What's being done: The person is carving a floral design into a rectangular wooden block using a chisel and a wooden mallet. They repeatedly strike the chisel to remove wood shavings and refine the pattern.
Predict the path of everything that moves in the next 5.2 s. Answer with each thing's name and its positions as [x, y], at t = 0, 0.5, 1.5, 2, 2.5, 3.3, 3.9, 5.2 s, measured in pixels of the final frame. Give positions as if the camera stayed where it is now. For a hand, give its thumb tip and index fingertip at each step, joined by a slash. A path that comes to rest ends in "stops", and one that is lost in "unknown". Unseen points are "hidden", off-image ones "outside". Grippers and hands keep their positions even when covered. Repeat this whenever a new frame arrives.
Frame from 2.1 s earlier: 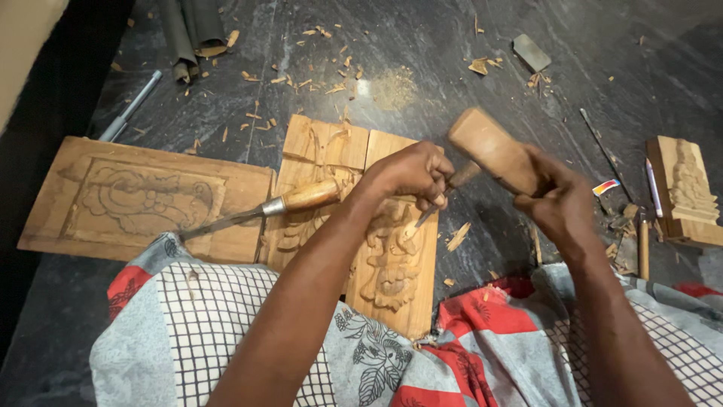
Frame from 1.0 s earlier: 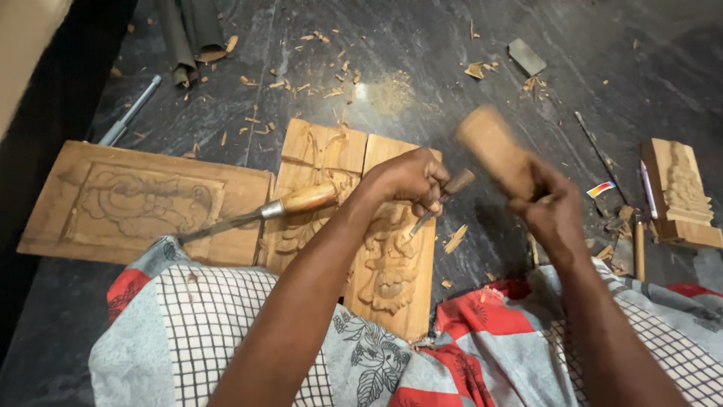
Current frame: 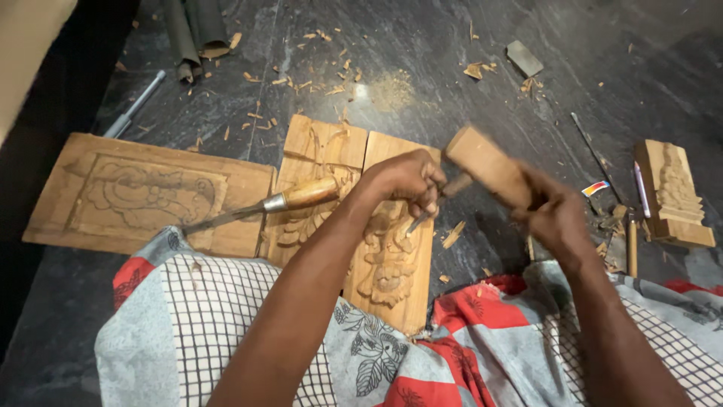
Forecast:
wooden block mallet: [493, 170] [498, 177] [524, 157] [491, 163] [511, 155] [545, 148] [509, 148] [484, 156]
left hand: [429, 205]/[441, 201] [429, 209]/[435, 206] [428, 196]/[443, 187] [431, 201]/[440, 195] [431, 203]/[438, 197] [430, 193]/[441, 183] [429, 201]/[440, 195] [428, 202]/[438, 194]
right hand: [511, 215]/[516, 167] [512, 220]/[523, 173] [519, 209]/[537, 161] [503, 209]/[518, 159] [506, 203]/[518, 158] [532, 200]/[556, 152] [507, 204]/[523, 154] [503, 204]/[512, 152]

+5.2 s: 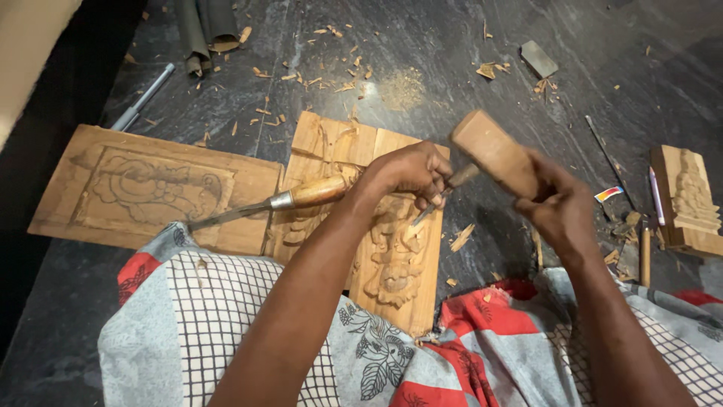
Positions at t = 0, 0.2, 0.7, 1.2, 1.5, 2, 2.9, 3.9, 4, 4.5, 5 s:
wooden block mallet: [498, 156] [498, 157] [507, 141] [490, 151] [497, 148] [536, 133] [533, 156] [510, 183] [534, 174] [533, 167] [504, 161]
small chisel with dark handle: [444, 192] [443, 193] [438, 191] [439, 191] [439, 193] [439, 192] [441, 186] [440, 212] [446, 186] stops
left hand: [440, 201]/[450, 194] [436, 199]/[448, 194] [433, 196]/[443, 190] [436, 197]/[445, 190] [435, 199]/[439, 192] [434, 197]/[444, 192] [436, 191]/[444, 184] [435, 213]/[446, 210] [438, 189]/[451, 185] [435, 192]/[445, 186] [438, 196]/[448, 191]
right hand: [516, 205]/[527, 153] [518, 207]/[524, 155] [524, 193]/[540, 146] [518, 202]/[521, 149] [515, 197]/[528, 149] [532, 189]/[554, 134] [534, 210]/[557, 158] [523, 231]/[535, 183] [534, 230]/[546, 184] [528, 220]/[546, 170] [512, 208]/[532, 155]

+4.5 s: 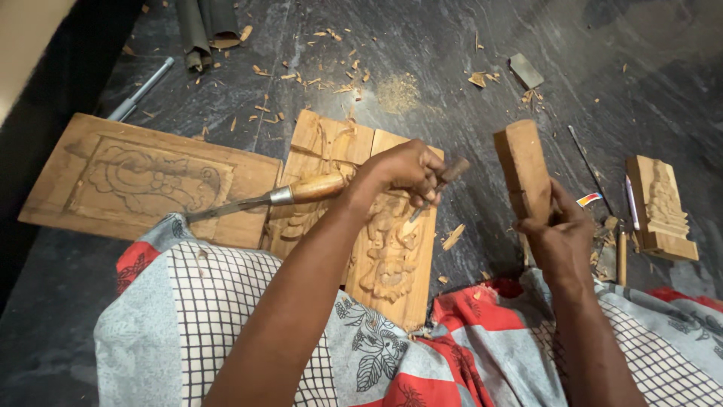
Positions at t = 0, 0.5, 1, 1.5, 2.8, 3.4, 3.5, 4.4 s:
wooden block mallet: [524, 172] [496, 165] [516, 139] [514, 145] [512, 149] [489, 134] [473, 156] [475, 155]
right hand: [520, 223]/[537, 175] [504, 211]/[524, 160] [516, 196]/[541, 144] [514, 195]/[536, 145] [515, 201]/[530, 149] [502, 187]/[516, 132] [500, 199]/[498, 149] [507, 203]/[506, 153]

